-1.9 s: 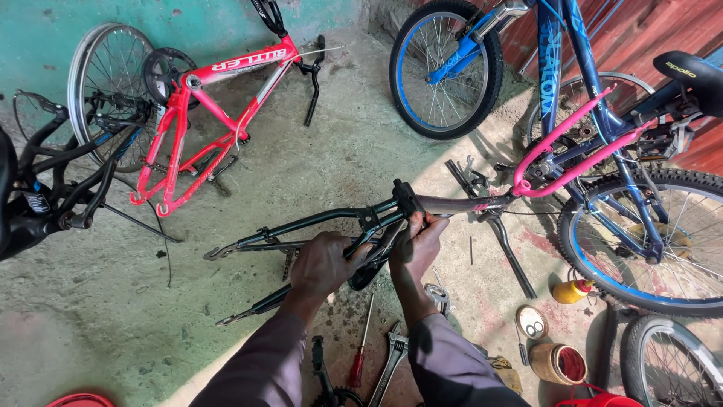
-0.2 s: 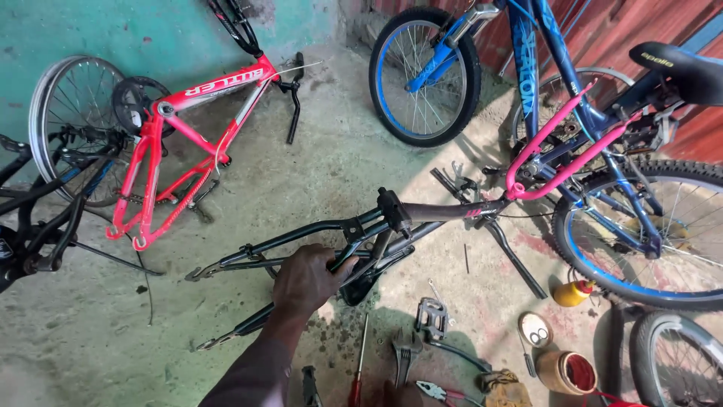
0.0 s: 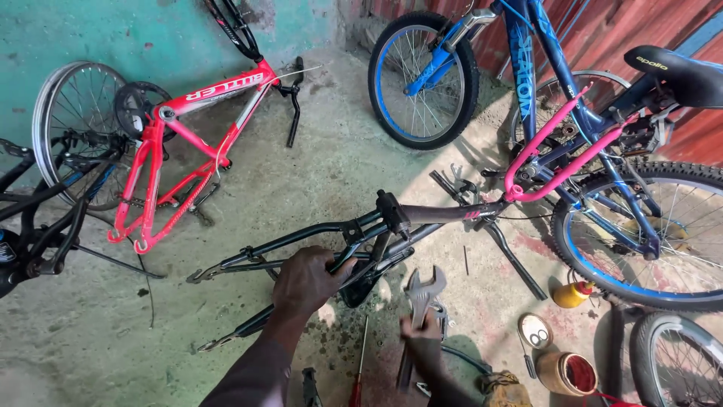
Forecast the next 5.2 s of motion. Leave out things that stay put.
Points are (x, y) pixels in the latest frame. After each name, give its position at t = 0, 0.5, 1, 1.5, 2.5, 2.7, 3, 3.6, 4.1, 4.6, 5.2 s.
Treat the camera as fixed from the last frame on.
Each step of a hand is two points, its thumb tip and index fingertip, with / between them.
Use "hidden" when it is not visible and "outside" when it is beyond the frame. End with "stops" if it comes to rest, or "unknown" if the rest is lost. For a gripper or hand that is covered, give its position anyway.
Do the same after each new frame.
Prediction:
large adjustable wrench: (415, 328) (441, 302) (438, 323) (433, 332) (428, 353) (424, 351) (429, 342) (435, 325) (430, 303) (412, 273) (382, 282)
left hand: (353, 263)/(327, 270) (345, 258)/(320, 275) (342, 260)/(319, 273) (339, 263)/(313, 274) (339, 265)/(315, 278) (339, 265)/(315, 278) (338, 266)/(313, 278) (337, 264)/(317, 274) (337, 265)/(315, 275) (341, 263)/(317, 278) (339, 257)/(320, 277)
right hand: (405, 321)/(409, 319) (427, 277)/(426, 296) (422, 283)/(417, 297) (421, 297)/(417, 307) (421, 305)/(414, 337) (418, 309)/(408, 330) (421, 297)/(412, 329) (421, 291)/(411, 309) (410, 274)/(407, 285) (399, 256)/(401, 278) (390, 258)/(379, 275)

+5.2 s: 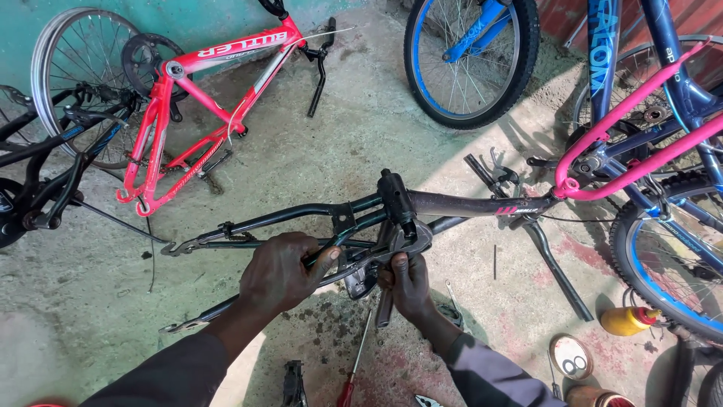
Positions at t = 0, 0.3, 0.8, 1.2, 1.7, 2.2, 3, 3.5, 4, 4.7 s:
large adjustable wrench: (392, 277) (374, 283) (335, 291) (395, 334) (401, 343) (433, 301) (392, 311) (349, 293) (353, 286) (345, 285)
left hand: (333, 245)/(312, 265) (331, 243)/(311, 264) (311, 235)/(310, 252) (315, 244)/(305, 261) (319, 245)/(306, 264) (319, 245)/(303, 265) (310, 242)/(302, 262) (293, 240)/(285, 256) (273, 258)/(270, 274) (270, 259)/(276, 270)
right hand: (402, 251)/(388, 269) (398, 250)/(368, 273) (399, 251)/(355, 260) (396, 306)/(391, 316) (408, 304)/(401, 317) (415, 275)/(405, 276) (401, 266)/(383, 286) (394, 255)/(361, 260) (391, 250)/(360, 266) (397, 245)/(359, 266)

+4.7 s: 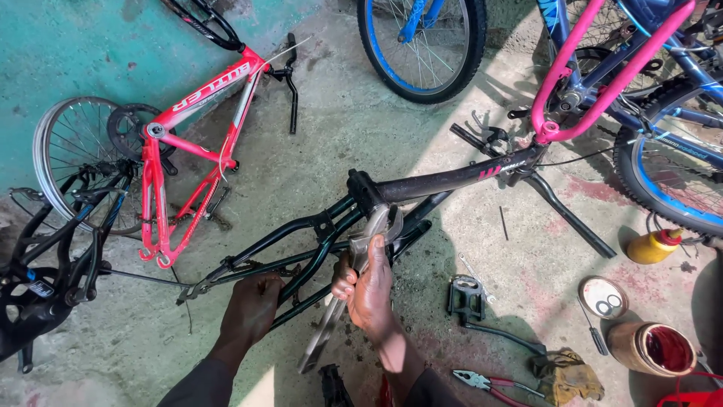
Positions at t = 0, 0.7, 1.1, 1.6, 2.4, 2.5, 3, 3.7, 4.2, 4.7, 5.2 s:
large adjustable wrench: (345, 291) (342, 294) (338, 299) (303, 277) (431, 263) (434, 255) (433, 231) (384, 263) (314, 304) (352, 312) (437, 259)
left hand: (274, 284)/(284, 293) (276, 285)/(285, 293) (277, 287)/(288, 291) (297, 294)/(304, 280) (304, 288)/(291, 299) (304, 289)/(289, 300) (303, 287)/(285, 302) (290, 288)/(291, 292) (284, 287)/(283, 307) (290, 284)/(285, 288) (294, 276)/(280, 276)
right hand: (383, 239)/(353, 269) (382, 243)/(354, 280) (382, 238)/(347, 258) (394, 229)/(370, 243) (403, 242)/(402, 246) (406, 231)/(405, 235) (398, 223)/(406, 233) (383, 241)/(379, 233) (373, 229)/(342, 250) (405, 242)/(362, 268) (404, 247)/(413, 250)

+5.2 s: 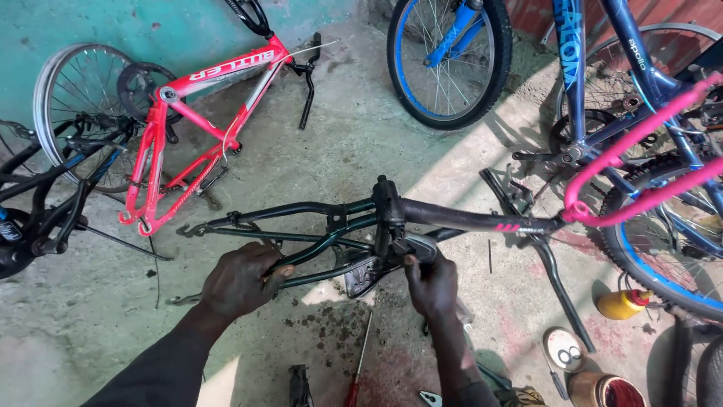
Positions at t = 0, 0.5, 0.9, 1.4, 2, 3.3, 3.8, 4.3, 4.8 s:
black bicycle frame with pink fork: (387, 206) (398, 206) (394, 207) (397, 204) (396, 203) (399, 197) (406, 201) (397, 200) (398, 201)
large adjustable wrench: (434, 277) (471, 262) (454, 258) (433, 263) (338, 293) (319, 288) (311, 282) (387, 315) (464, 267)
left hand: (295, 264)/(280, 262) (300, 260)/(284, 257) (326, 262)/(304, 267) (317, 235)/(305, 264) (314, 240)/(306, 264) (277, 237)/(269, 208) (286, 244)/(284, 205) (280, 241)/(278, 208) (276, 237)/(276, 206)
right hand: (405, 258)/(411, 264) (420, 252)/(442, 251) (409, 248)/(420, 249) (412, 244)/(408, 254) (389, 259)/(344, 272) (411, 247)/(359, 255) (413, 247)/(381, 248) (439, 265)/(398, 289) (429, 247)/(439, 261)

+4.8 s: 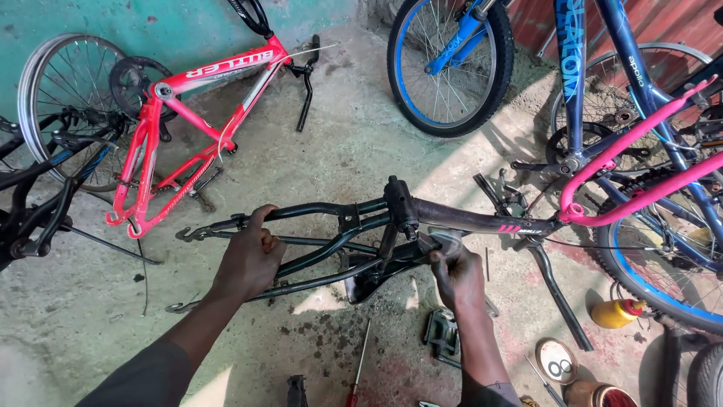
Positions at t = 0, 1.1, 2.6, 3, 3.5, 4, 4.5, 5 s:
large adjustable wrench: (465, 274) (358, 299) (466, 265) (465, 255) (461, 251) (443, 257) (348, 307) (357, 324)
right hand: (431, 253)/(440, 267) (414, 254)/(368, 275) (431, 254)/(442, 261) (424, 246)/(432, 247) (415, 249)/(427, 242) (417, 251)/(421, 257) (411, 258)/(366, 290) (406, 264)/(371, 305)

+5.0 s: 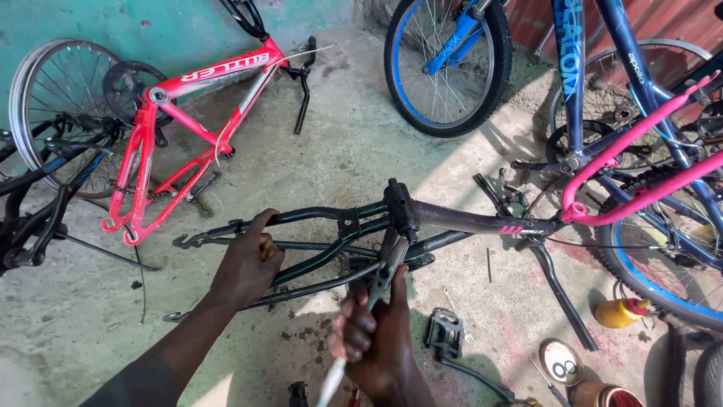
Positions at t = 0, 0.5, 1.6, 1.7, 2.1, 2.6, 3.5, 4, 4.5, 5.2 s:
large adjustable wrench: (358, 328) (359, 325) (354, 292) (353, 292) (339, 301) (314, 250) (451, 280) (453, 263) (440, 266) (328, 294)
right hand: (407, 266)/(373, 308) (407, 277)/(365, 305) (417, 259)/(366, 276) (416, 259)/(365, 276) (417, 258)/(363, 276) (398, 238)/(413, 255) (424, 261)/(419, 269) (419, 252)/(421, 259) (413, 252)/(412, 260) (418, 263)/(367, 267)

